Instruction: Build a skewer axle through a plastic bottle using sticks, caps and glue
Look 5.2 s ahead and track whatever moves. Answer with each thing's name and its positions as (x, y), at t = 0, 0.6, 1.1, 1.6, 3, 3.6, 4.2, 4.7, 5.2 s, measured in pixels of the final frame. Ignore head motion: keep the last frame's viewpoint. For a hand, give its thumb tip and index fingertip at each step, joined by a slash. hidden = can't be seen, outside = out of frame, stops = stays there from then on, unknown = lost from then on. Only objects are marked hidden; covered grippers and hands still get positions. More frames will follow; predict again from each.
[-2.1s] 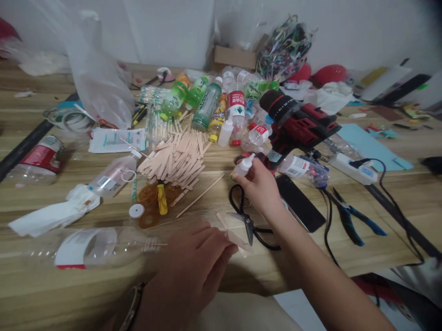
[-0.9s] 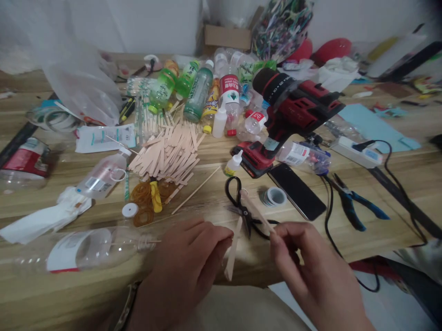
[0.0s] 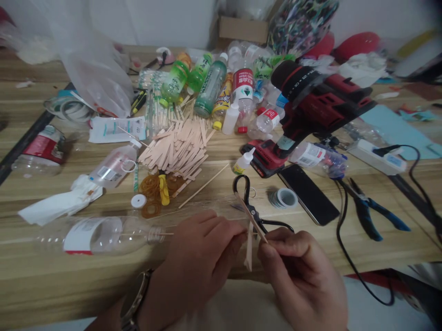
flat wooden craft stick: (249, 244) (246, 245) (245, 241) (243, 245) (246, 255) (236, 253) (233, 246) (239, 252) (242, 255)
flat wooden craft stick: (251, 218) (245, 220) (248, 219) (242, 223) (245, 228) (227, 231) (234, 215) (229, 219) (231, 221)
left hand: (243, 233)/(244, 241) (240, 233)/(240, 244) (241, 231)/(239, 245) (242, 233)/(250, 250) (243, 236)/(250, 253) (243, 242)/(230, 259) (233, 227)/(231, 245) (237, 228)/(240, 242) (240, 228)/(242, 229)
right hand: (263, 247)/(270, 258) (250, 253)/(259, 273) (253, 247)/(253, 244) (252, 251)/(250, 252) (252, 255)/(253, 259) (242, 244)/(248, 254) (242, 251)/(246, 216) (243, 249)/(238, 224) (243, 242)/(230, 215)

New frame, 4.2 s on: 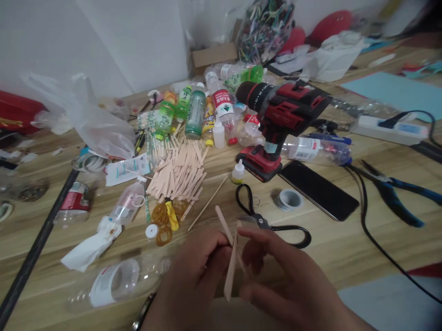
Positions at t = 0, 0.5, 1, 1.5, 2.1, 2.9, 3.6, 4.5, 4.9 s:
flat wooden craft stick: (232, 264) (239, 270) (241, 273) (241, 273) (241, 275) (246, 270) (249, 272) (252, 256) (259, 245)
flat wooden craft stick: (228, 233) (224, 237) (226, 239) (226, 239) (228, 241) (233, 237) (237, 240) (240, 233) (247, 227)
thin bamboo skewer: hidden hidden hidden hidden hidden hidden hidden (215, 257) (217, 247)
left hand: (230, 244)/(234, 263) (233, 245)/(242, 259) (234, 245)/(240, 244) (235, 248)/(244, 242) (238, 251)/(245, 255) (233, 250)/(247, 259) (237, 254)/(246, 272) (235, 246)/(249, 251) (233, 248)/(241, 238)
right hand: (243, 268)/(236, 232) (245, 265)/(229, 242) (244, 258)/(225, 233) (235, 265)/(219, 237) (237, 266)/(220, 245) (251, 260)/(236, 240) (245, 256)/(234, 251) (252, 259)/(236, 234) (247, 242)/(242, 226)

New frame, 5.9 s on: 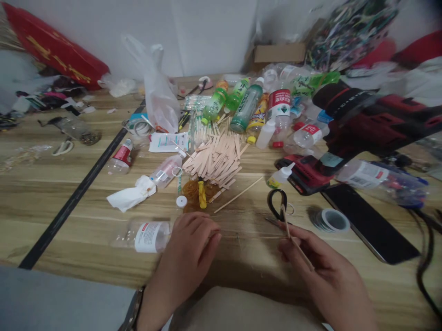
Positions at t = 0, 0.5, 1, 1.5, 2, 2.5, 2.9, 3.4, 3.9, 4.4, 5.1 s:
flat wooden craft stick: (298, 246) (296, 243) (297, 243) (297, 243) (297, 243) (299, 241) (296, 230) (305, 225) (308, 220) (312, 237) (311, 239)
flat wooden craft stick: (286, 224) (285, 221) (286, 221) (287, 222) (287, 222) (288, 220) (287, 216) (294, 211) (297, 208) (304, 224) (302, 229)
thin bamboo skewer: (249, 236) (248, 235) (248, 236) (248, 236) (248, 236) (249, 235) (248, 231) (254, 230) (256, 225) (259, 232) (258, 232)
clear plastic bottle with white and red label: (157, 237) (157, 237) (158, 235) (159, 235) (159, 235) (161, 238) (161, 237) (164, 238) (164, 234) stops
left hand: (215, 232)/(220, 236) (204, 242)/(211, 227) (193, 244)/(208, 224) (186, 241)/(199, 217) (188, 243)/(202, 224) (194, 244)/(202, 232) (200, 242)/(205, 226) (201, 247)/(208, 232) (199, 244)/(205, 230) (200, 243)/(206, 232) (216, 230)/(215, 222)
right hand: (281, 242)/(277, 228) (280, 239)/(275, 225) (281, 239)/(278, 226) (282, 240)/(278, 227) (282, 239)/(279, 227) (283, 238)/(280, 225) (283, 228)/(281, 217) (293, 226)/(289, 217) (296, 217)/(288, 211) (298, 233)/(293, 225) (338, 274)/(326, 262)

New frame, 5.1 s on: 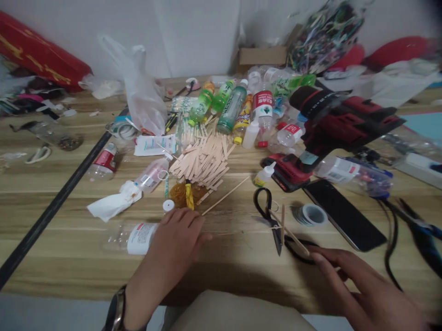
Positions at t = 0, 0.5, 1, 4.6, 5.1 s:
black scissors: (277, 227) (277, 227) (292, 250) (363, 226) (321, 230)
flat wooden craft stick: (290, 234) (281, 284) stops
flat wooden craft stick: (283, 225) (279, 270) stops
thin bamboo skewer: (245, 231) (246, 233) (249, 233) (239, 259) (239, 259)
clear plastic bottle with white and red label: (150, 239) (159, 241) stops
left hand: (203, 233)/(203, 224) (260, 234)/(264, 237) (254, 230)/(261, 238) (224, 194)/(220, 200) (244, 201)/(242, 212)
right hand: (317, 265)/(308, 255) (306, 248)/(284, 234) (312, 264)/(303, 268) (388, 220)/(355, 213) (315, 235)/(309, 219)

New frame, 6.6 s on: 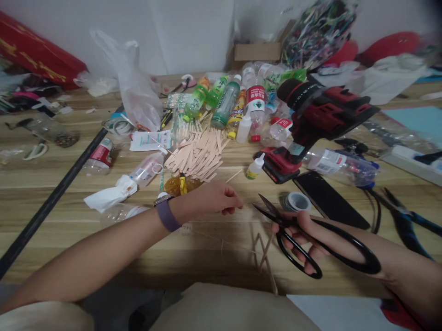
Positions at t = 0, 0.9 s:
black scissors: (285, 222) (267, 209)
left hand: (244, 203)/(238, 211) (251, 195)/(246, 205)
right hand: (293, 212)/(274, 235) (266, 199)/(262, 220)

